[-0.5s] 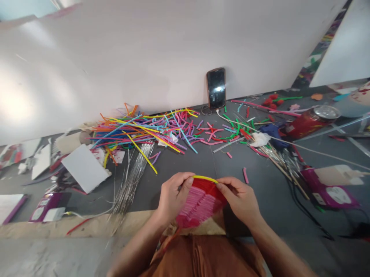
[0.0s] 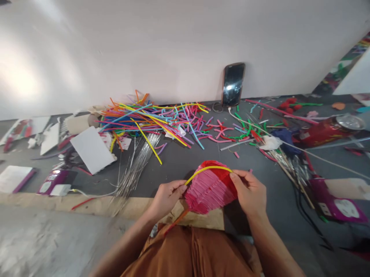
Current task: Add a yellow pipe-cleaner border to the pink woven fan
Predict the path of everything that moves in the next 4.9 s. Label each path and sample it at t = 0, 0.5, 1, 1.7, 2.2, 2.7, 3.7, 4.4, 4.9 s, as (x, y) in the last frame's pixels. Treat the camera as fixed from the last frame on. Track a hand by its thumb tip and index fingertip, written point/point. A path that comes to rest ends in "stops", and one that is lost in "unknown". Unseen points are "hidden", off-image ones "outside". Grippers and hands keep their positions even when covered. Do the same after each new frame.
pink and red woven fan: (209, 189) (208, 187) (196, 174) (199, 179) (200, 179) (198, 185) (204, 182) (204, 181) (203, 178)
yellow pipe cleaner: (208, 168) (206, 162) (227, 164) (236, 170) (226, 167) (193, 160) (204, 156) (206, 157) (202, 155)
left hand: (186, 186)/(192, 187) (188, 188)/(192, 188) (190, 205)/(195, 197) (175, 204)/(172, 207) (180, 193)/(182, 183) (176, 191)/(181, 182) (187, 192)/(182, 179) (190, 198)/(182, 178) (191, 195)/(182, 177)
right hand: (233, 173)/(231, 173) (229, 169)/(228, 168) (241, 160)/(237, 159) (247, 155)/(236, 151) (221, 169)/(214, 171) (190, 166)/(187, 166) (212, 156)/(203, 156) (218, 160)/(210, 158) (230, 173)/(222, 169)

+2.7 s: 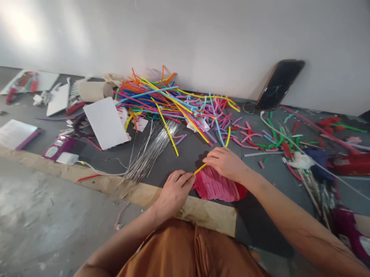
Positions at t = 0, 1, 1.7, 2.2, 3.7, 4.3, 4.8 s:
pink and red woven fan: (216, 185) (221, 182) (220, 181) (220, 178) (215, 170) (199, 157) (204, 154)
yellow pipe cleaner: (214, 158) (226, 156) (227, 158) (224, 155) (219, 183) (228, 170) (243, 173)
left hand: (190, 185)/(197, 178) (202, 189)/(197, 174) (203, 196)/(197, 174) (204, 193)/(198, 172) (207, 197)/(197, 195) (200, 187)/(194, 188) (206, 183)/(199, 183)
right hand: (209, 163)/(204, 162) (234, 158)/(223, 156) (240, 164)/(230, 159) (252, 181)/(243, 173) (224, 141)/(242, 145) (257, 155)/(260, 143) (213, 183)/(205, 180)

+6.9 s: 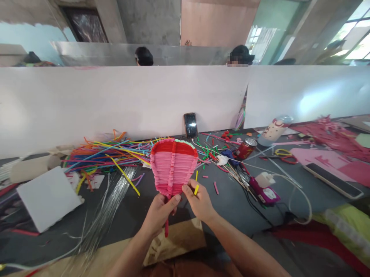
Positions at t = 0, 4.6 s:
yellow pipe cleaner: (197, 185) (213, 147)
right hand: (184, 185)/(186, 193) (204, 127)/(206, 125)

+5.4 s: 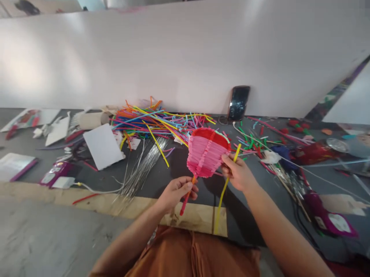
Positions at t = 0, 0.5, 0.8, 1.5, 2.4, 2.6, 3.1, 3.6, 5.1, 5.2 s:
pink and red woven fan: (206, 152) (208, 154) (225, 160) (207, 143) (212, 142) (207, 156) (205, 210) (211, 208) (205, 214) (205, 214)
yellow pipe cleaner: (224, 187) (223, 189) (219, 185) (214, 197) (216, 197) (242, 181) (245, 193) (249, 191) (221, 179) (221, 179)
left hand: (194, 183)/(195, 185) (202, 179)/(198, 182) (209, 182)/(208, 185) (206, 169)/(200, 168) (204, 169)/(202, 163) (181, 181)/(191, 174) (173, 206)/(183, 202) (206, 217)/(204, 193) (184, 201)/(190, 192) (184, 202)/(191, 193)
right hand: (220, 156)/(225, 162) (223, 158)/(225, 164) (223, 157)/(228, 163) (205, 168)/(206, 171) (212, 165)/(211, 167) (249, 152)/(244, 154) (240, 193)/(233, 189) (233, 185)/(227, 182) (203, 187)/(195, 189) (202, 187)/(195, 189)

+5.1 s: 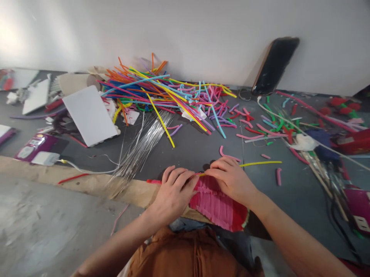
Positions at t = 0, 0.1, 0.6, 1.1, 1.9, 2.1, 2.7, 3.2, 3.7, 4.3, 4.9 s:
pink and red woven fan: (217, 205) (217, 204) (219, 200) (218, 198) (218, 197) (218, 197) (219, 201) (226, 208) (227, 213) (231, 214) (232, 197)
yellow pipe cleaner: (240, 165) (241, 165) (242, 169) (246, 173) (243, 168) (245, 168) (246, 177) (238, 183) (238, 186) (224, 181) (229, 163)
left hand: (190, 188)/(199, 178) (190, 188)/(200, 179) (190, 188)/(199, 178) (192, 187)/(199, 177) (192, 173)/(199, 176) (193, 173)/(200, 176) (199, 177)/(199, 178) (199, 184)/(206, 185) (200, 191)/(212, 173) (213, 187)/(218, 183) (221, 175)/(214, 163)
right hand: (215, 172)/(205, 174) (214, 172)/(205, 174) (231, 171)/(219, 169) (237, 171)/(224, 167) (231, 170)/(219, 167) (229, 172)/(219, 168) (225, 173)/(218, 171) (245, 185)/(237, 180) (246, 187)/(238, 185) (229, 181)/(216, 180) (239, 165)/(229, 164)

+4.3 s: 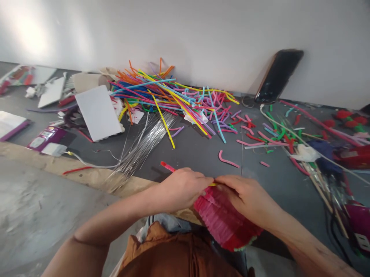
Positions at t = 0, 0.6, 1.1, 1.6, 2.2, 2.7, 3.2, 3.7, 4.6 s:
pink and red woven fan: (224, 218) (226, 200) (233, 200) (234, 201) (232, 198) (232, 202) (236, 204) (231, 210) (229, 206)
yellow pipe cleaner: (220, 185) (226, 167) (235, 163) (227, 165) (223, 165) (260, 154) (261, 157) (253, 162) (249, 165)
left hand: (208, 189)/(214, 186) (217, 177)/(212, 166) (222, 178)/(216, 170) (221, 178)/(217, 168) (220, 174)/(216, 166) (220, 173)/(214, 171) (208, 172)/(201, 154) (202, 186)/(208, 176) (197, 197)/(202, 180)
right hand: (225, 185)/(212, 183) (235, 170)/(226, 167) (251, 161)/(236, 161) (235, 159)/(224, 163) (233, 160)/(220, 164) (233, 166)/(220, 168) (226, 168)/(219, 169) (214, 171)/(209, 174) (225, 172)/(213, 171)

